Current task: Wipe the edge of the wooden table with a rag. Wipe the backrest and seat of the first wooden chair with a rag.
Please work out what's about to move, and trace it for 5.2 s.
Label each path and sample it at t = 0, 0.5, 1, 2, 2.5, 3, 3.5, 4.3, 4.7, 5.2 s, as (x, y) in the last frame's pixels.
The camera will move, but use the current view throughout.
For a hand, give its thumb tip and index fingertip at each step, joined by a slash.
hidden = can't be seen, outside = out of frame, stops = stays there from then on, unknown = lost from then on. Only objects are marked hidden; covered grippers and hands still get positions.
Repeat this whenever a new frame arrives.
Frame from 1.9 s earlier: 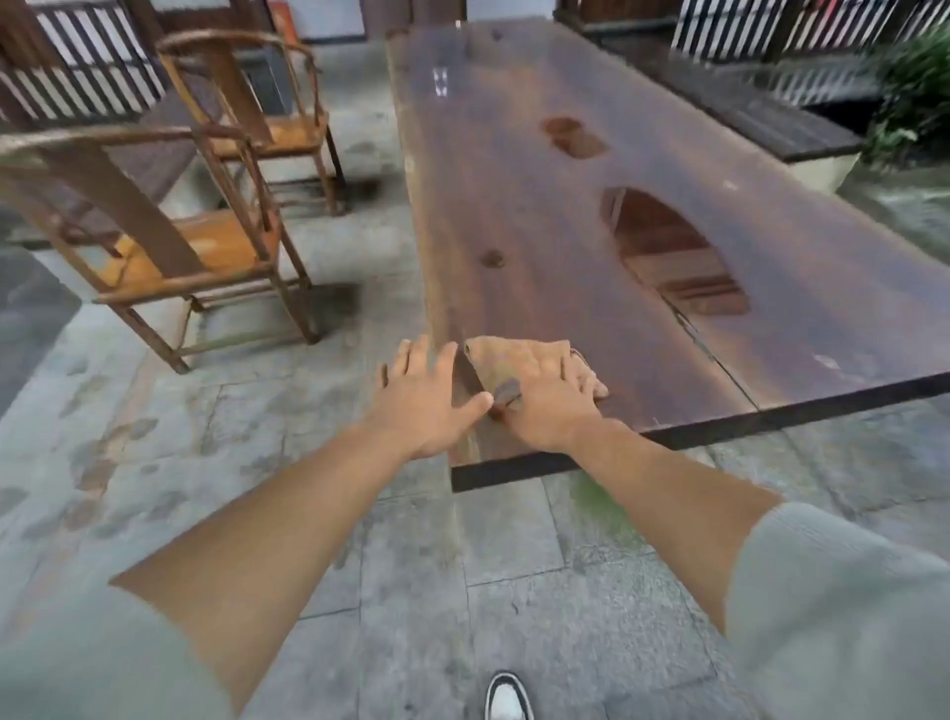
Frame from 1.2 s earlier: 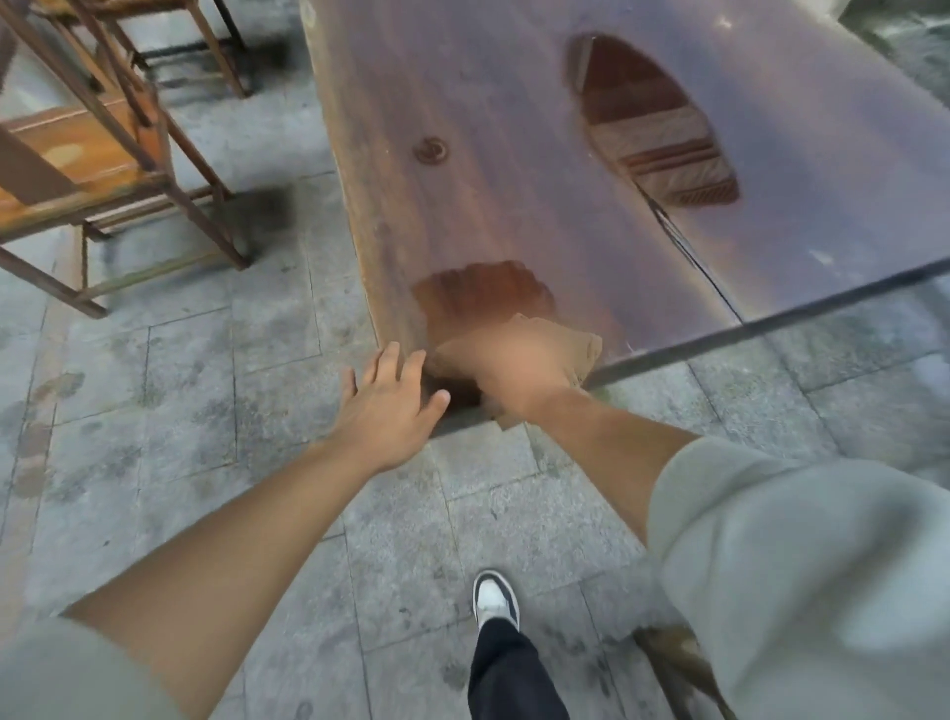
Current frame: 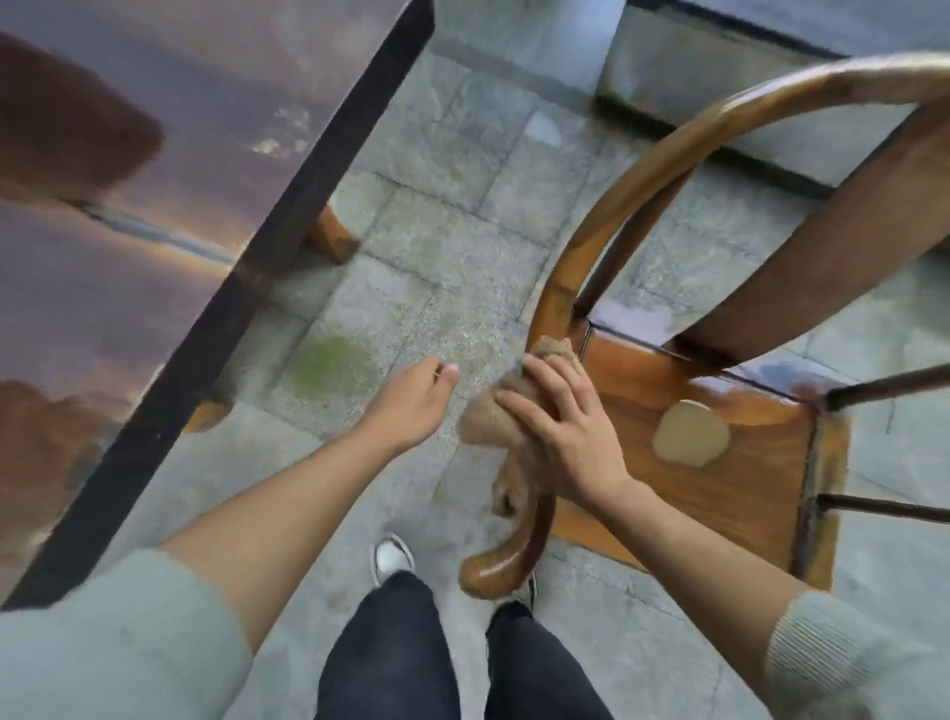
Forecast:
tan cloth rag: (520, 423) (588, 209) (893, 52) outside outside outside outside (775, 382) (750, 427) (636, 341)
left hand: (454, 365)/(445, 394) (755, 88)/(713, 126) outside outside outside outside outside (638, 424)/(628, 416) (614, 439)/(601, 415) (600, 436)/(581, 408)
right hand: (519, 421)/(508, 388) (555, 227)/(613, 184) (854, 43)/(921, 31) outside outside outside outside (776, 377)/(789, 369) (722, 413)/(733, 395) (623, 332)/(630, 312)

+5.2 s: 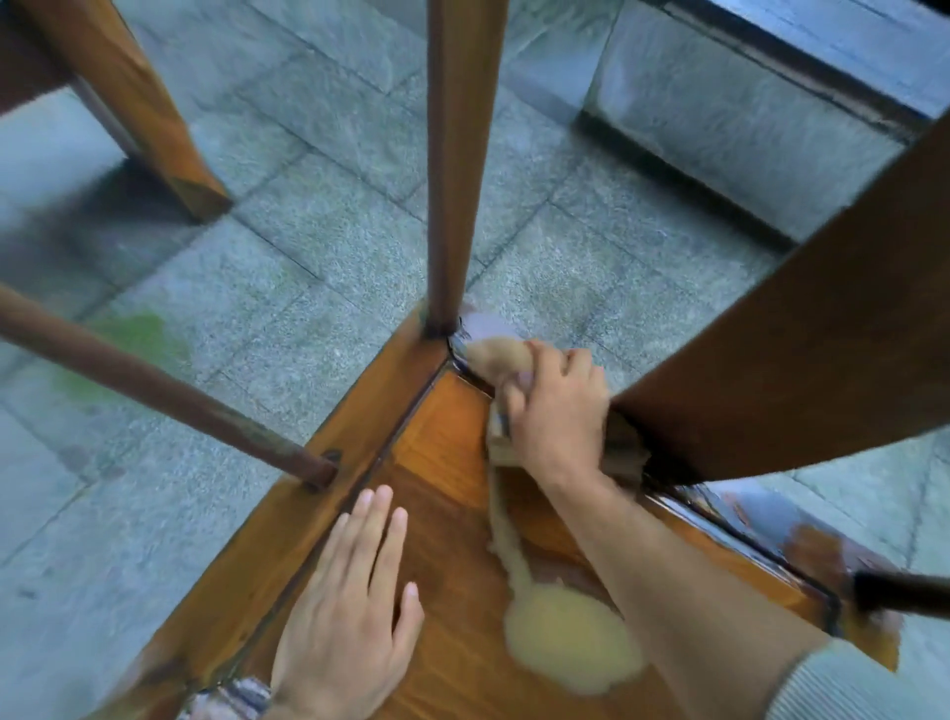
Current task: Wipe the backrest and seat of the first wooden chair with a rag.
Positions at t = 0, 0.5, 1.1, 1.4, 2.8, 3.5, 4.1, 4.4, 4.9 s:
tan cloth rag: (534, 404) (506, 410) (478, 403) (371, 557) (759, 602) outside outside outside (558, 697)
left hand: (410, 583)/(393, 511) (407, 599)/(393, 520) (412, 595)/(397, 514) outside/(346, 692) (568, 569)/(558, 514) (571, 550)/(587, 504) (560, 563)/(589, 501) (528, 544)/(560, 504) (405, 537)/(451, 511)
right hand: (511, 381)/(535, 349) (471, 411)/(489, 374) (444, 413)/(439, 371) (293, 628)/(295, 562) (739, 606)/(743, 558) outside outside outside outside/(508, 686)

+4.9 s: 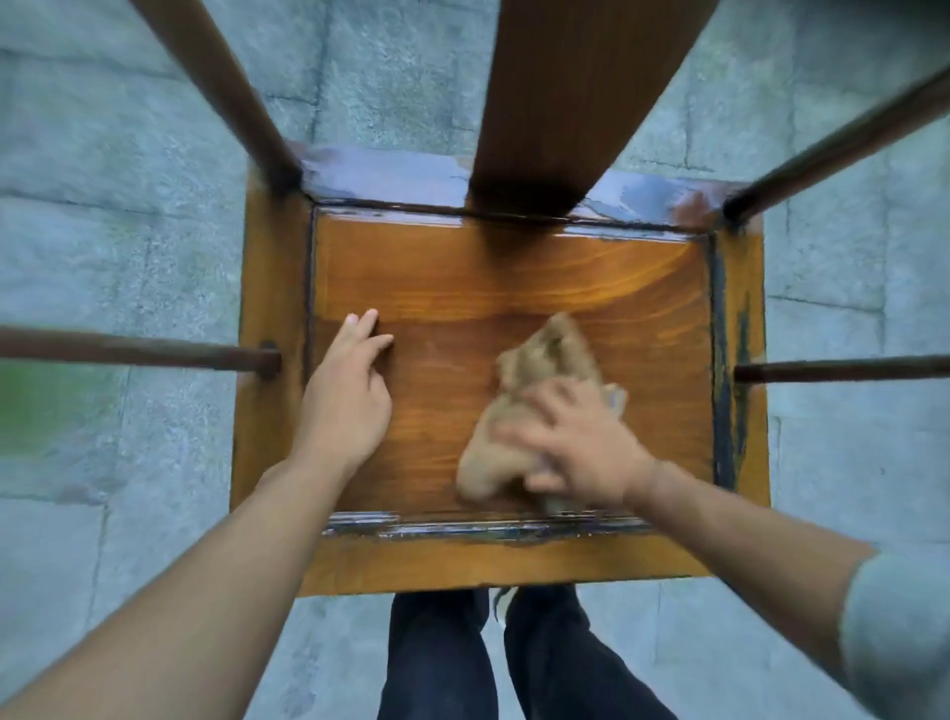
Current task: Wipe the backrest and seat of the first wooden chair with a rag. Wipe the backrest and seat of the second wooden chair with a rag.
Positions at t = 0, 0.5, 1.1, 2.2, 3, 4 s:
tan cloth rag: (534, 404) (427, 517) (472, 555) hidden hidden hidden
left hand: (362, 365)/(390, 329) (363, 505)/(336, 461) (391, 631)/(375, 570) unknown
right hand: (518, 472)/(499, 419) (415, 622)/(384, 577) (419, 593)/(451, 542) unknown

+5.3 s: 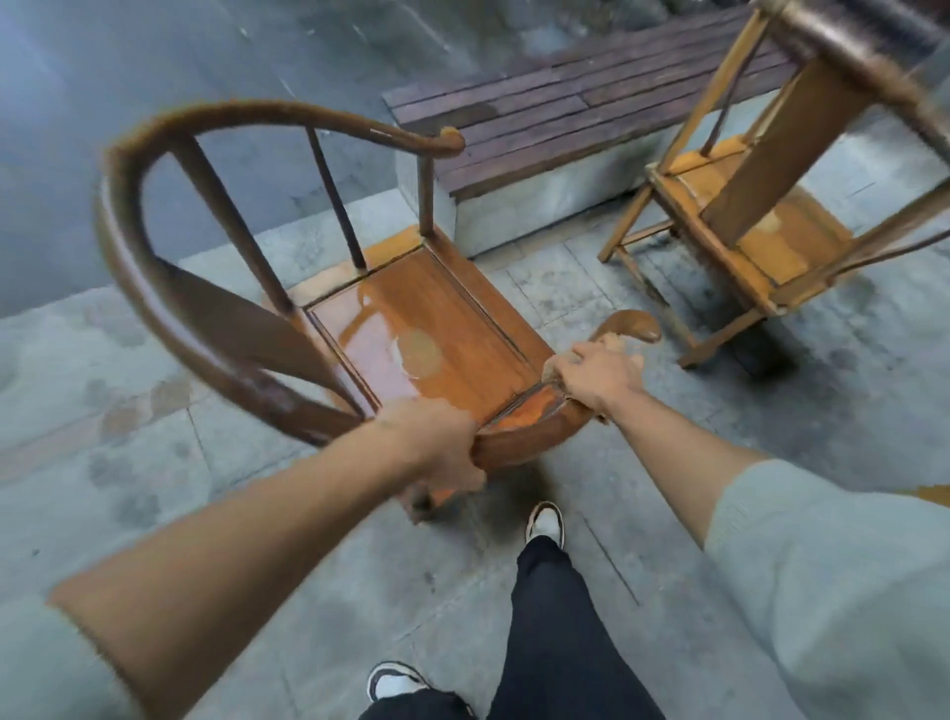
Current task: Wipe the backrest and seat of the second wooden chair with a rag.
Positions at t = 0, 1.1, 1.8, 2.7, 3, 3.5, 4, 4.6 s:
tan cloth rag: (591, 371) (134, 238) (288, 114) (453, 124) (469, 191) (355, 312) (348, 318) (327, 280)
left hand: (482, 478)/(450, 451) (122, 193)/(153, 181) (331, 88)/(354, 126) (447, 159)/(445, 152) (484, 164)/(484, 158) (440, 281)/(441, 283) (464, 298)/(471, 319) (469, 314)/(471, 336)
right hand: (563, 362)/(559, 378) (48, 220)/(190, 213) (267, 101)/(326, 117) (437, 117)/(471, 126) (486, 190)/(491, 205) (364, 315)/(359, 329) (372, 321)/(344, 336) (326, 272)/(309, 285)

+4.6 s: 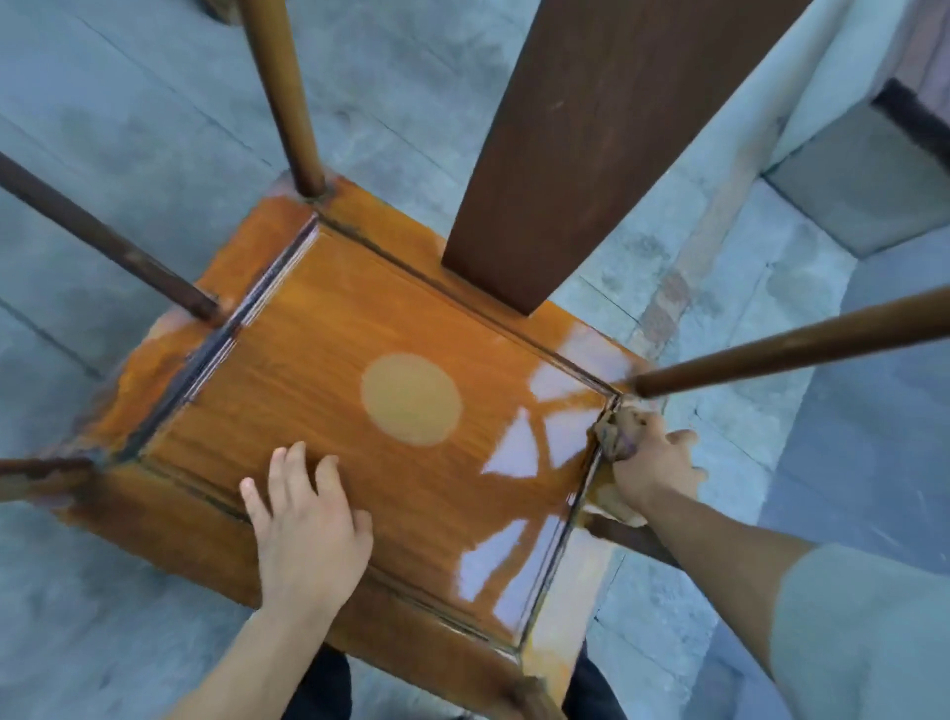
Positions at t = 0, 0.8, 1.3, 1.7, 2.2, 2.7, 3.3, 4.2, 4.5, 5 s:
tan cloth rag: (623, 453) (568, 593) (498, 488) (434, 373) (369, 262) (343, 250) (285, 350) (214, 504) (281, 383) (231, 575)
left hand: (350, 521)/(329, 473) (287, 519)/(300, 476) (292, 390)/(314, 344) (271, 404)/(294, 362) (269, 420)/(277, 367) (238, 446)/(258, 384) (182, 537)/(198, 466) (22, 603)/(60, 577) (151, 502)/(163, 457) (292, 406)/(300, 371)
right hand: (635, 461)/(640, 428) (553, 609)/(601, 590) (510, 470)/(566, 474) (432, 369)/(467, 327) (369, 241)/(376, 201) (333, 229)/(333, 188) (240, 351)/(252, 297) (178, 582)/(127, 582) (280, 435)/(251, 435) (134, 594)/(146, 538)

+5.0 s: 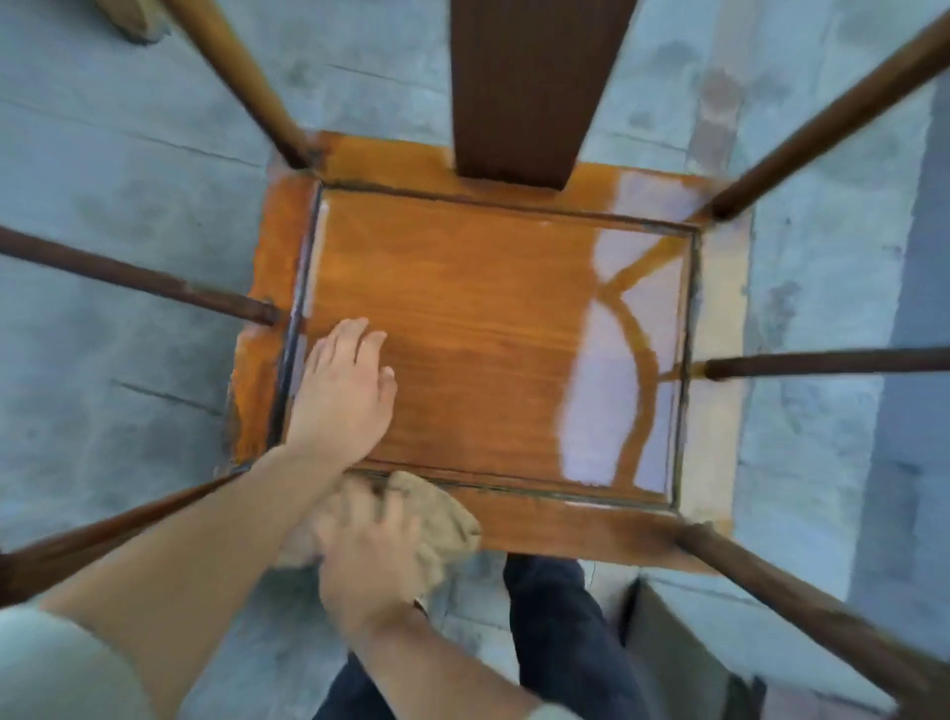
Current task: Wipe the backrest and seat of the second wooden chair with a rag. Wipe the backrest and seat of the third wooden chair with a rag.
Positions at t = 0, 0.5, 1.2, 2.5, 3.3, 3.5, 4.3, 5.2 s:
tan cloth rag: (398, 523) (612, 501) (512, 467) hidden hidden hidden outside hidden
left hand: (381, 367)/(374, 335) (405, 419)/(423, 373) (338, 556)/(336, 485) unknown
right hand: (333, 558)/(320, 516) (609, 523)/(669, 513) (488, 464)/(533, 436) unknown

